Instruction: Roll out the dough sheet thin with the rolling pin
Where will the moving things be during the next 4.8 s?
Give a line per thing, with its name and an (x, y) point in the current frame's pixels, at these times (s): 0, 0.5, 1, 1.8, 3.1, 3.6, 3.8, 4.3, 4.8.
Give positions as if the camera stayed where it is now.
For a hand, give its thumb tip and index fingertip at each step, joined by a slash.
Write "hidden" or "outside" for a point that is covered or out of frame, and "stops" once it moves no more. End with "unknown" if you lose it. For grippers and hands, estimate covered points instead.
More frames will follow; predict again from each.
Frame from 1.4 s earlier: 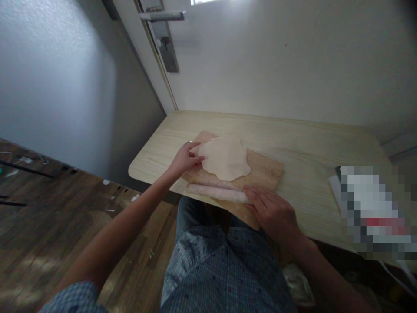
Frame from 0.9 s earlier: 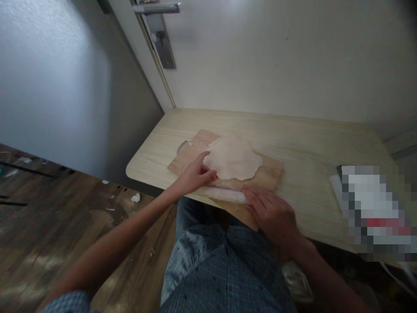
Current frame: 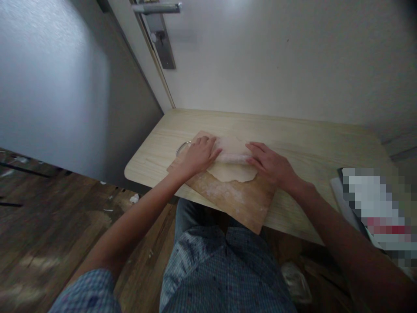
wooden rolling pin: (231, 158) (232, 154) (233, 148) (232, 156) (234, 147) (234, 148) (234, 148) (235, 161) (241, 157)
left hand: (219, 150)/(215, 141) (219, 144)/(217, 134) (217, 126)/(214, 134) (217, 145)/(215, 144) (218, 128)/(215, 129) (217, 132)/(214, 136) (216, 134)/(213, 139) (220, 154)/(218, 147) (229, 146)/(226, 143)
right hand: (248, 158)/(246, 146) (243, 146)/(243, 139) (241, 133)/(243, 134) (246, 149)/(245, 149) (242, 132)/(248, 126) (245, 135)/(246, 133) (247, 138)/(246, 138) (246, 160)/(244, 150) (238, 152)/(236, 142)

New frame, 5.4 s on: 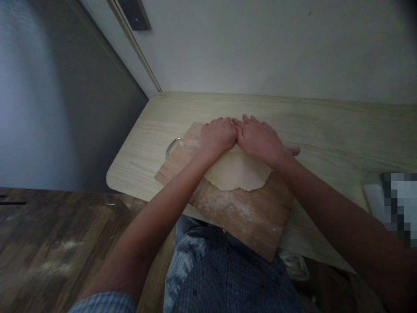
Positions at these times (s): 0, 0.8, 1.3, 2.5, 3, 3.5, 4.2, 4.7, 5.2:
wooden rolling pin: (251, 144) (251, 148) (251, 169) (245, 147) (246, 146) (242, 151) (241, 157) (253, 145) (270, 155)
dough sheet: (237, 163) (237, 162) (236, 161) (233, 166) (233, 164) (229, 165) (228, 166) (245, 155) (258, 158)
wooden cutting board with metal handle: (231, 181) (231, 181) (231, 181) (231, 181) (231, 181) (231, 181) (231, 181) (258, 174) (256, 182)
left hand: (232, 125)/(229, 128) (230, 131)/(226, 137) (231, 165)/(224, 148) (229, 124)/(226, 115) (225, 126)/(222, 125) (229, 137)/(226, 127) (221, 185)/(231, 136) (254, 171)/(243, 125) (259, 151)/(255, 134)
right hand: (236, 128)/(232, 121) (238, 135)/(236, 130) (238, 171)/(233, 154) (235, 126)/(233, 120) (237, 127)/(232, 121) (236, 136)/(232, 127) (234, 147)/(230, 138) (254, 134)/(245, 128) (274, 150)/(267, 143)

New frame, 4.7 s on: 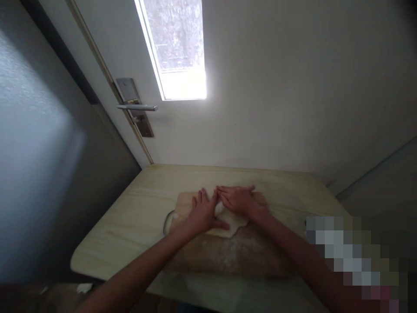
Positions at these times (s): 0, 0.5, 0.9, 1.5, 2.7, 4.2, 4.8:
wooden rolling pin: (223, 206) (234, 215) (229, 205) (228, 205) (231, 212) (231, 210) (230, 229)
dough sheet: (218, 216) (227, 217) (227, 214) (228, 214) (227, 218) stops
wooden cutting board with metal handle: (228, 233) (226, 241) (229, 236) (229, 236) (228, 232) (227, 230) (227, 233)
left hand: (227, 230)/(214, 190) (225, 212)/(223, 197) (221, 190)/(218, 189) (222, 194)/(216, 191) (225, 209)/(218, 196) (222, 203)/(218, 194) (225, 237)/(217, 214)
right hand: (221, 197)/(216, 192) (235, 211)/(232, 204) (229, 189)/(228, 179) (228, 190)/(224, 180) (235, 215)/(234, 200) (239, 210)/(237, 201) (246, 240)/(239, 222)

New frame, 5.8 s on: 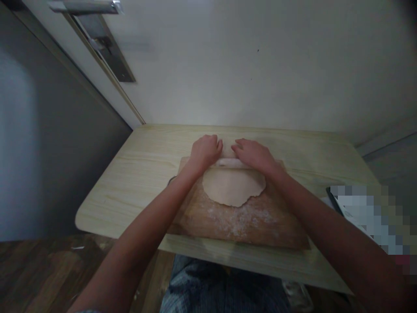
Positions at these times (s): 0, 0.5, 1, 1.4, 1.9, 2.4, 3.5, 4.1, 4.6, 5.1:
wooden rolling pin: (229, 163) (229, 168) (231, 189) (231, 180) (231, 166) (231, 163) (231, 176) (232, 164) (232, 170) (231, 192)
left hand: (220, 140)/(214, 146) (216, 152)/(212, 155) (220, 188)/(214, 171) (222, 171)/(219, 159) (220, 147)/(216, 152) (219, 144)/(215, 151) (228, 173)/(222, 165) (226, 149)/(220, 154) (228, 163)/(224, 156) (227, 204)/(223, 183)
right hand: (234, 146)/(236, 149) (238, 156)/(236, 153) (240, 195)/(236, 178) (237, 177)/(236, 165) (238, 151)/(239, 153) (240, 149)/(240, 148) (233, 175)/(234, 163) (240, 151)/(239, 154) (239, 165)/(237, 160) (242, 206)/(235, 185)

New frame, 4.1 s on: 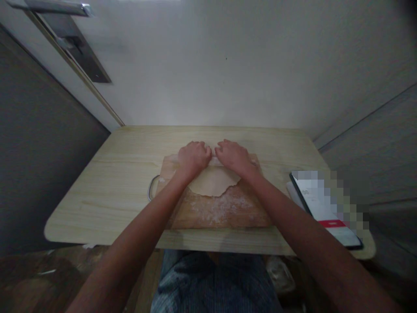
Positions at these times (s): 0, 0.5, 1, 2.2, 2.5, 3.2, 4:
wooden rolling pin: (214, 161) (213, 166) (212, 185) (216, 162) (215, 168) (213, 196) (211, 170)
left hand: (206, 147)/(202, 152) (208, 160)/(205, 154) (208, 196)/(204, 177) (208, 148)/(205, 150) (209, 163)/(207, 158) (208, 214)/(207, 192) (196, 159)/(194, 155)
right hand: (219, 149)/(219, 151) (218, 160)/(217, 157) (222, 196)/(215, 179) (217, 148)/(219, 146) (221, 162)/(218, 156) (228, 215)/(221, 193) (223, 163)/(222, 153)

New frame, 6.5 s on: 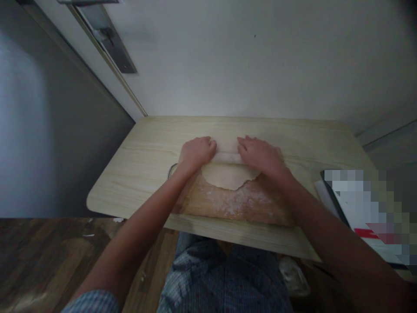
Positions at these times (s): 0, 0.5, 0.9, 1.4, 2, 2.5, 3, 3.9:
wooden rolling pin: (229, 158) (230, 155) (232, 153) (232, 156) (229, 166) (229, 171) (229, 174) (233, 155)
left hand: (212, 142)/(207, 148) (214, 137)/(211, 141) (222, 136)/(220, 140) (224, 140)/(221, 145) (223, 152)/(221, 148) (223, 163)/(222, 153) (224, 173)/(223, 161) (222, 140)/(220, 144)
right hand: (241, 146)/(238, 140) (233, 138)/(233, 142) (228, 140)/(227, 144) (227, 142)/(225, 142) (227, 153)/(225, 144) (226, 166)/(223, 153) (227, 177)/(223, 161) (227, 140)/(227, 138)

